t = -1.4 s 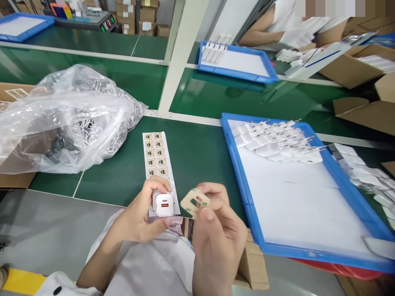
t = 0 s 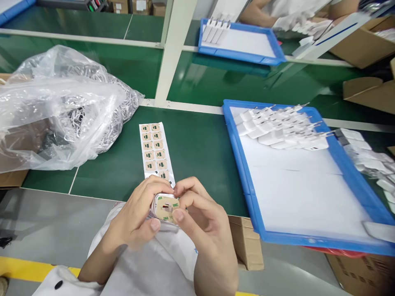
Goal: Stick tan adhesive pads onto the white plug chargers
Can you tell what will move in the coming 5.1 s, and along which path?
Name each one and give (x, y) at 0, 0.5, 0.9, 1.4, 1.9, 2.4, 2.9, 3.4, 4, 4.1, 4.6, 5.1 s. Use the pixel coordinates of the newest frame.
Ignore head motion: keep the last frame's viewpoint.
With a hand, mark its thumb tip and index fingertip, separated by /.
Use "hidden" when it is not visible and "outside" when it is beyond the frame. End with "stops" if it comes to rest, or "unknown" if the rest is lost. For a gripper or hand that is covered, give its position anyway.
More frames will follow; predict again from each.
white plug charger: (162, 208) (162, 207) (162, 206) (162, 207) (163, 206) (163, 205) (165, 205) (161, 200) (161, 196) (165, 195) (160, 196) (166, 192)
tan adhesive pad: (167, 208) (165, 207) (165, 206) (165, 207) (165, 206) (165, 205) (166, 205) (162, 201) (162, 196) (167, 194) (160, 196) hidden
left hand: (165, 227)/(176, 194) (163, 224)/(175, 194) (165, 222)/(175, 194) (167, 222)/(176, 196) (169, 221)/(174, 193) (168, 220)/(173, 193) (168, 227)/(175, 194) (165, 221)/(170, 191) (165, 203)/(168, 186) (165, 199)/(170, 187) (150, 186)/(166, 189) (163, 192)/(176, 191)
right hand: (170, 203)/(178, 222) (168, 202)/(175, 221) (168, 203)/(174, 219) (169, 202)/(174, 218) (168, 201)/(172, 217) (169, 200)/(176, 218) (173, 198)/(178, 193) (169, 198)/(164, 189) (161, 185)/(165, 186) (154, 187)/(165, 187) (177, 179)/(169, 188) (171, 187)/(160, 181)

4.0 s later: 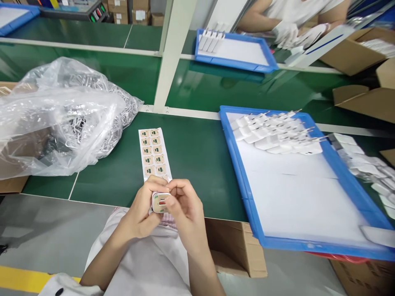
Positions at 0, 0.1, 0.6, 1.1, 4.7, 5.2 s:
white plug charger: hidden hidden hidden hidden (163, 211) (82, 217)
left hand: (164, 208)/(167, 192) (164, 205)/(169, 193) (149, 192)/(165, 195) (162, 198)/(175, 197) (183, 236)/(178, 192) (99, 220)/(86, 192)
right hand: (161, 191)/(164, 192) (154, 192)/(165, 192) (176, 185)/(168, 194) (170, 193)/(160, 186) (162, 193)/(147, 186) (78, 137)/(83, 141)

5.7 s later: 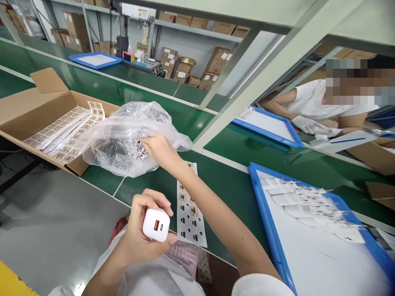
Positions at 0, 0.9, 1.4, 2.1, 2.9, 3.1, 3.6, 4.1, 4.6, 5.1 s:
sheet of adhesive pads: (190, 207) (190, 207) (190, 207) (190, 207) (190, 207) (190, 207) (190, 207) (192, 214) (198, 212) (200, 217)
white plug charger: (156, 224) (214, 237) (226, 240) (228, 244) (223, 242) (218, 244) (192, 226) (193, 214) (196, 226) (200, 226)
silver trim ring: hidden (238, 236) (250, 245) (245, 251) (225, 243) (219, 245) (192, 226) (193, 214) (196, 226) (200, 226)
tan adhesive pad: hidden hidden hidden hidden hidden hidden (202, 209) (200, 236) (205, 244) (203, 247)
left hand: (174, 232)/(157, 211) (234, 238)/(230, 232) (242, 252)/(239, 227) (240, 270)/(230, 224) (216, 239)/(222, 226) (213, 233)/(219, 225) (186, 224)/(195, 219) (191, 207)/(196, 210) (198, 219)/(200, 223) (203, 220)/(203, 226)
right hand: (142, 140)/(140, 148) (239, 243)/(245, 242) (249, 259)/(269, 253) (231, 257)/(263, 247) (219, 250)/(221, 241) (223, 258)/(208, 236) (213, 223)/(220, 204) (194, 240)/(199, 221) (210, 249)/(204, 242) (212, 249)/(204, 249)

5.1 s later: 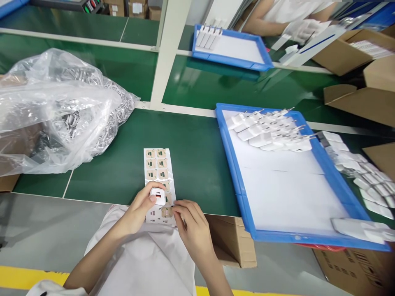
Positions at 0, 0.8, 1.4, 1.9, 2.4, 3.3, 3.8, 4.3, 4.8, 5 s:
sheet of adhesive pads: (160, 185) (163, 183) (166, 177) (160, 172) stops
white plug charger: (157, 196) (163, 193) (167, 185) (146, 192) (138, 217) (140, 224) (160, 207) stops
silver trim ring: (157, 196) (163, 193) (167, 185) (146, 192) (137, 218) (140, 224) (161, 207) stops
tan adhesive pad: (167, 211) (167, 212) (170, 219) (179, 214) (170, 225) (173, 216) (168, 215) (158, 209) stops
left hand: (156, 191)/(164, 192) (165, 186)/(171, 191) (167, 180)/(172, 184) (163, 212)/(158, 184) (166, 244)/(155, 204) (172, 221)/(156, 208) (147, 204)/(178, 195) (148, 204)/(177, 186) (150, 206)/(178, 189) (150, 205)/(179, 190)
right hand: (177, 208)/(170, 211) (178, 210)/(170, 212) (181, 223)/(175, 231) (187, 230)/(180, 231) (186, 239)/(175, 241) (186, 213)/(182, 226) (176, 219)/(177, 235) (169, 212)/(174, 228) (170, 211)/(176, 229) (172, 212)/(178, 229)

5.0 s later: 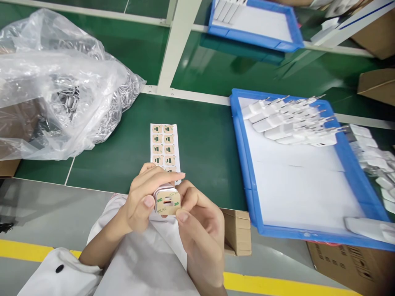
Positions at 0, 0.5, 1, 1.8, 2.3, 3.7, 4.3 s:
white plug charger: (166, 199) (167, 198) (168, 198) (169, 197) (168, 197) (162, 193) (161, 193)
tan adhesive pad: (168, 202) (168, 202) (168, 202) (169, 201) (168, 200) (163, 196) (162, 194)
left hand: (157, 197)/(190, 181) (159, 201)/(190, 182) (160, 202)/(191, 181) (165, 207)/(192, 182) (175, 210)/(188, 187) (160, 198)/(166, 166) (148, 194)/(163, 170)
right hand: (181, 205)/(186, 223) (178, 204)/(184, 222) (178, 203)/(185, 221) (177, 201)/(186, 220) (178, 202)/(185, 219) (177, 188)/(168, 192) (177, 180)/(174, 196)

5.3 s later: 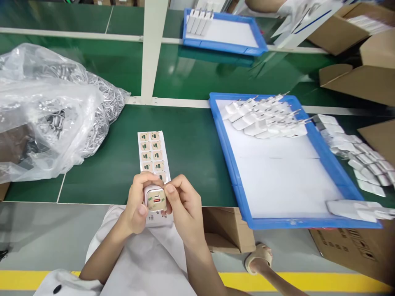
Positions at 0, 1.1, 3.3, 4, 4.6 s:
white plug charger: (155, 197) (164, 202) hidden hidden hidden
silver trim ring: (156, 199) (164, 203) hidden hidden hidden
tan adhesive pad: (156, 200) (165, 204) hidden hidden hidden
white plug charger: hidden hidden (308, 124) (229, 155) (68, 217)
left hand: (142, 207)/(158, 181) (162, 203)/(170, 191) (147, 168)/(152, 167) (167, 178)/(173, 174) (89, 217)/(78, 193)
right hand: (167, 180)/(169, 198) (185, 188)/(172, 194) (292, 126)/(304, 122) unknown

